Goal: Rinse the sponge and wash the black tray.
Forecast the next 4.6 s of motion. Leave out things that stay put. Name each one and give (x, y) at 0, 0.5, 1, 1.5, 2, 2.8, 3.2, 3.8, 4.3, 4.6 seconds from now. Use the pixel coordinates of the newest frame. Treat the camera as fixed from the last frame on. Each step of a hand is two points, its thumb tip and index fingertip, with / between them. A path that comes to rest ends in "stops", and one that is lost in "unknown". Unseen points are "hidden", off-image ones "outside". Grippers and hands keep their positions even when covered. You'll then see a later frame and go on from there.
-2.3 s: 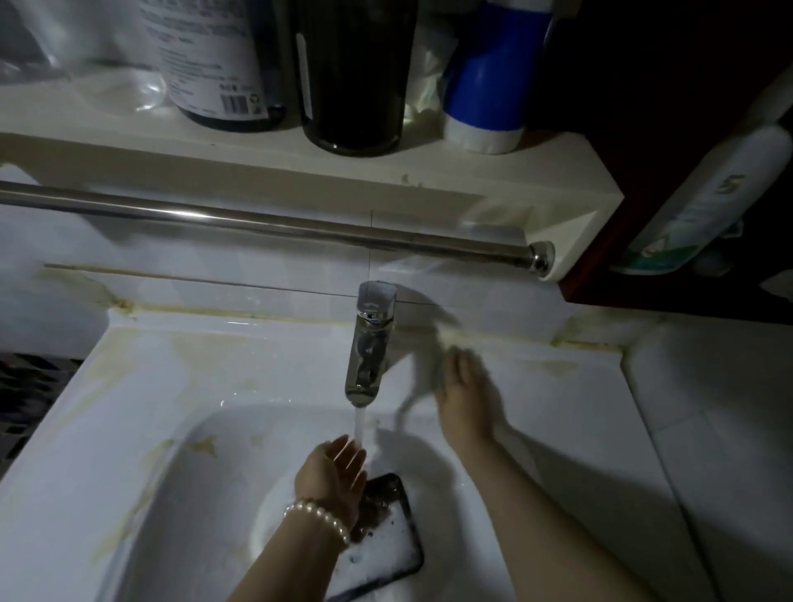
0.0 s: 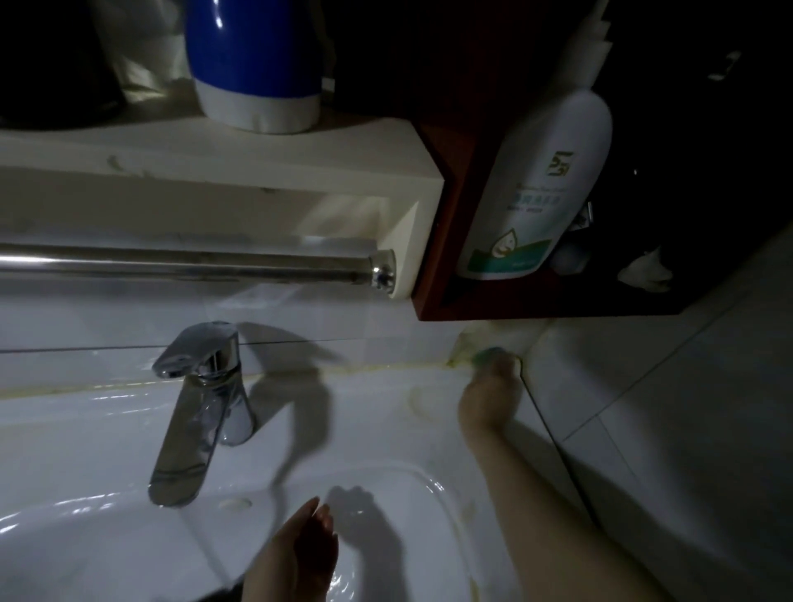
green sponge: hidden (247, 471) (372, 449) (316, 381) (273, 402) (495, 494) (412, 496) (403, 531) (482, 570) outside

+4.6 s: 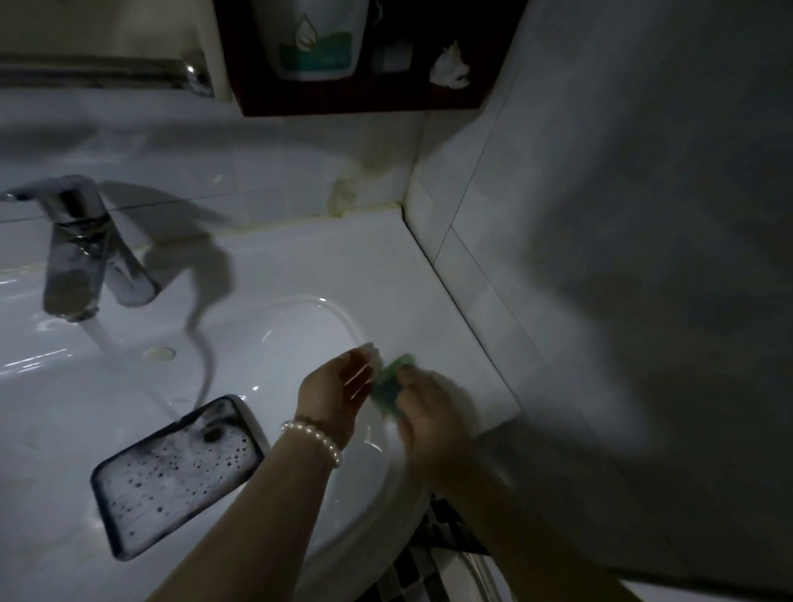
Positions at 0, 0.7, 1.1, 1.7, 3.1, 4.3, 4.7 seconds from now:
green sponge: (392, 385) (394, 416) (349, 501) (343, 516) outside (134, 364) (24, 384)
left hand: (358, 360)/(373, 355) (343, 380)/(367, 372) (304, 458)/(325, 454) (256, 508)/(271, 500) (18, 547)/(30, 542) (109, 358)/(117, 360) outside
right hand: (400, 412)/(396, 393) (411, 455)/(405, 424) (360, 515)/(358, 490) (349, 530)/(366, 493) outside (128, 349)/(131, 358) unknown

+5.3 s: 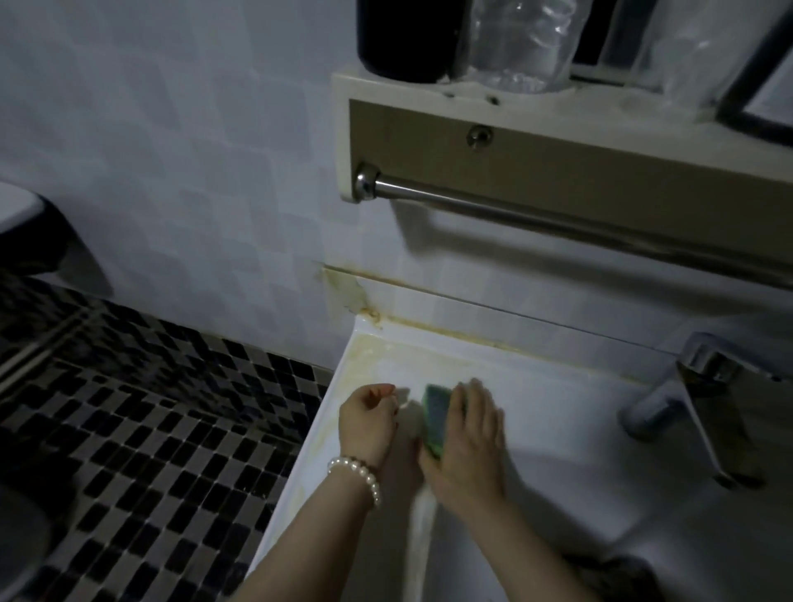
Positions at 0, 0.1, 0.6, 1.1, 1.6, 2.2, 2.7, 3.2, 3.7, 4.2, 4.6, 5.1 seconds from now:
green sponge: (437, 417) (396, 392) (382, 321) (430, 334) (519, 368) (654, 515) (558, 405) (407, 363) (342, 359) (420, 380) (476, 411) (679, 516)
left hand: (394, 397)/(399, 390) (374, 388)/(375, 379) (366, 364)/(365, 361) (403, 346)/(410, 341) (484, 377)/(490, 367) (656, 488)/(644, 484) (542, 426)/(544, 416) (388, 376)/(391, 364) (314, 391)/(323, 389) (338, 409)/(340, 408) (415, 457)/(413, 443) (644, 522)/(637, 495)
right hand: (418, 438)/(457, 384) (398, 409)/(409, 358) (403, 344)/(395, 339) (441, 365)/(439, 352) (519, 399)/(515, 390) (662, 501)/(636, 487) (567, 405)/(573, 390) (415, 374)/(411, 374) (353, 370)/(338, 361) (439, 391)/(415, 376) (497, 423)/(478, 403) (682, 490)/(675, 497)

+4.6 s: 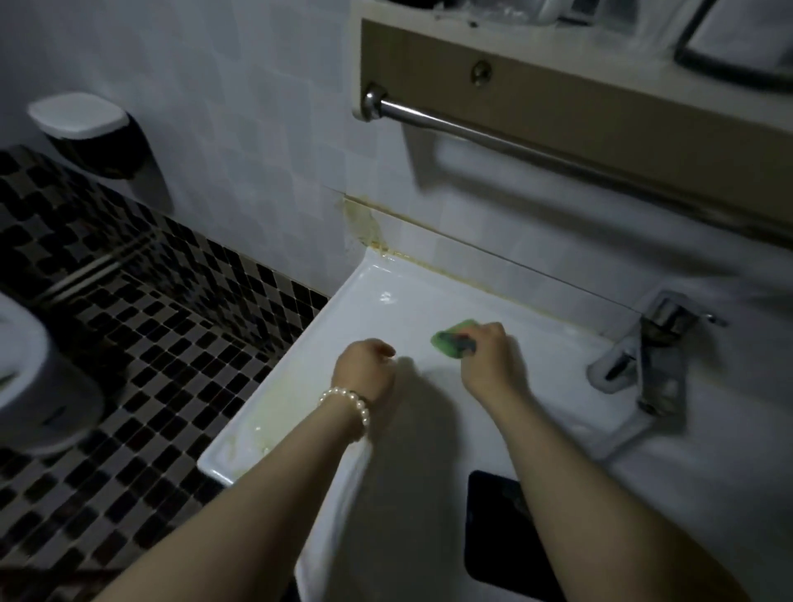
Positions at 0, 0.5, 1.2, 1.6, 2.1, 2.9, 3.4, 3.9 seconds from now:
green sponge: (455, 340) (611, 446) (297, 335) (332, 349) (276, 413) (359, 451) (410, 378) (607, 448)
left hand: (390, 358)/(392, 351) (577, 445)/(580, 427) (254, 390)/(264, 374) (258, 399)/(267, 392) (242, 411)/(247, 408) (287, 472)/(302, 475) (346, 422)/(361, 422) (576, 415)/(565, 415)
right hand: (471, 353)/(458, 334) (620, 426)/(611, 429) (296, 333)/(299, 332) (345, 354)/(331, 340) (285, 420)/(260, 404) (375, 450)/(356, 459) (401, 387)/(401, 372) (625, 441)/(592, 424)

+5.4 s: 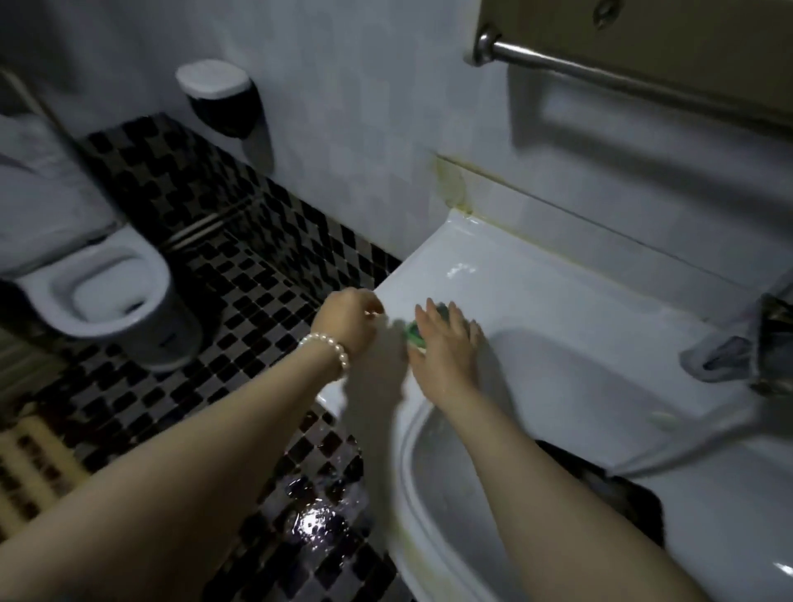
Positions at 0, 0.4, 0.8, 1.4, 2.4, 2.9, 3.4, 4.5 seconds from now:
green sponge: (420, 333) (365, 326) (357, 457) (488, 579) outside (703, 422) hidden (707, 409)
left hand: (370, 314)/(381, 310) (313, 331)/(323, 333) (305, 361)/(312, 365) (436, 419)/(454, 424) (559, 481)/(574, 486) (713, 395)/(709, 397) (671, 398)/(691, 427) (632, 415)/(651, 419)
right hand: (414, 338)/(417, 300) (367, 338)/(355, 300) (370, 498)/(334, 446) outside/(489, 533) outside (731, 414)/(695, 392) (682, 402)/(663, 404) (700, 413)/(723, 397)

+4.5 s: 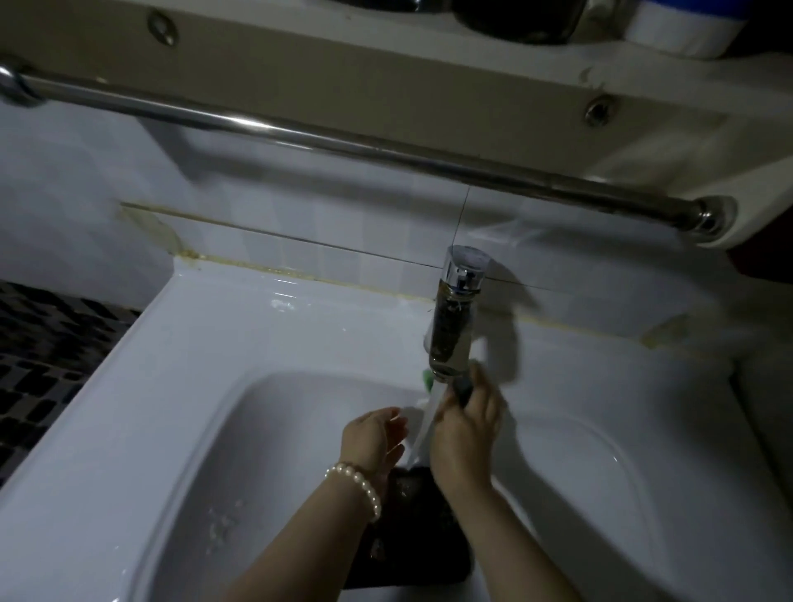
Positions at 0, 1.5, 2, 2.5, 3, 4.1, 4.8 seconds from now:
green sponge: (449, 385) hidden (435, 390) (412, 440) (437, 406) (572, 434) (417, 404)
black rectangular tray: (411, 531) (411, 531) (411, 531) (411, 531) (411, 531) (416, 457) (292, 351)

